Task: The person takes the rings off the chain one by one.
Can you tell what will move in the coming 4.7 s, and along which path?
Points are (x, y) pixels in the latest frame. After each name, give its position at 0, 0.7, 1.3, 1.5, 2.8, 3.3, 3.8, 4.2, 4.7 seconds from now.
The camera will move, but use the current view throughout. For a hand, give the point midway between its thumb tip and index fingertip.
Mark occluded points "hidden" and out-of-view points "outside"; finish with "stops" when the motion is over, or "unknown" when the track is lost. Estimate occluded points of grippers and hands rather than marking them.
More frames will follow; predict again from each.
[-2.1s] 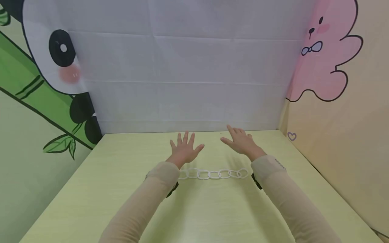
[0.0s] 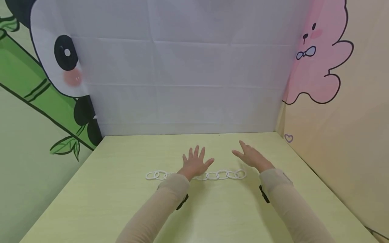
right hand: (231, 145) (233, 148) (233, 152) (233, 153) (235, 159) (234, 162) (235, 165) (235, 167) (235, 169)

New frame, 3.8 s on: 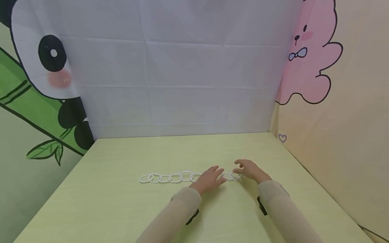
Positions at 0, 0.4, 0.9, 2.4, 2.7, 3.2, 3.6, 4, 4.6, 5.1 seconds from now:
white plastic ring: (236, 175) (236, 175) (236, 175) (236, 178) (235, 176) (232, 173) (230, 172) (228, 171) (227, 172) (225, 172)
white plastic ring: (227, 176) (227, 176) (227, 176) (227, 179) (226, 178) (225, 177) (223, 176) (222, 175) (221, 173) (220, 172)
right hand: (228, 167) (229, 168) (229, 170) (233, 173) (232, 171) (230, 169) (228, 168) (226, 166) (222, 166) (219, 166)

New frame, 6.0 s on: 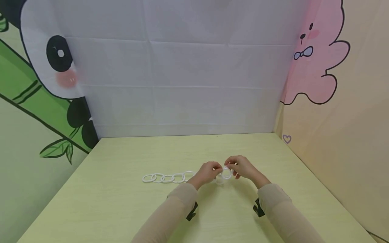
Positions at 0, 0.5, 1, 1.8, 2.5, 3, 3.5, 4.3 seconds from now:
white plastic ring: (227, 173) (227, 172) (227, 172) (226, 171) (226, 171) (226, 171) (232, 170) (237, 167)
right hand: (220, 166) (220, 165) (220, 165) (221, 166) (223, 166) (225, 166) (229, 165) (234, 161)

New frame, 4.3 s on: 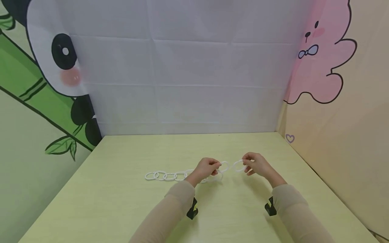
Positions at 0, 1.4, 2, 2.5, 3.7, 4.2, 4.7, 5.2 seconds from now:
white plastic ring: (239, 166) (247, 167) (249, 172) (252, 174) (255, 177) stops
right hand: (237, 160) (244, 162) (246, 166) (248, 170) (251, 174) (252, 175) (252, 174) (252, 164)

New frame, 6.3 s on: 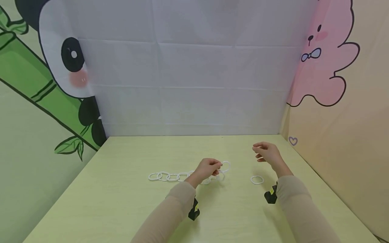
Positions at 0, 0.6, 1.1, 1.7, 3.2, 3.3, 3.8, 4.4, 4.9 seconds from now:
right hand: (247, 147) (242, 144) (237, 144) (229, 148) (221, 159) stops

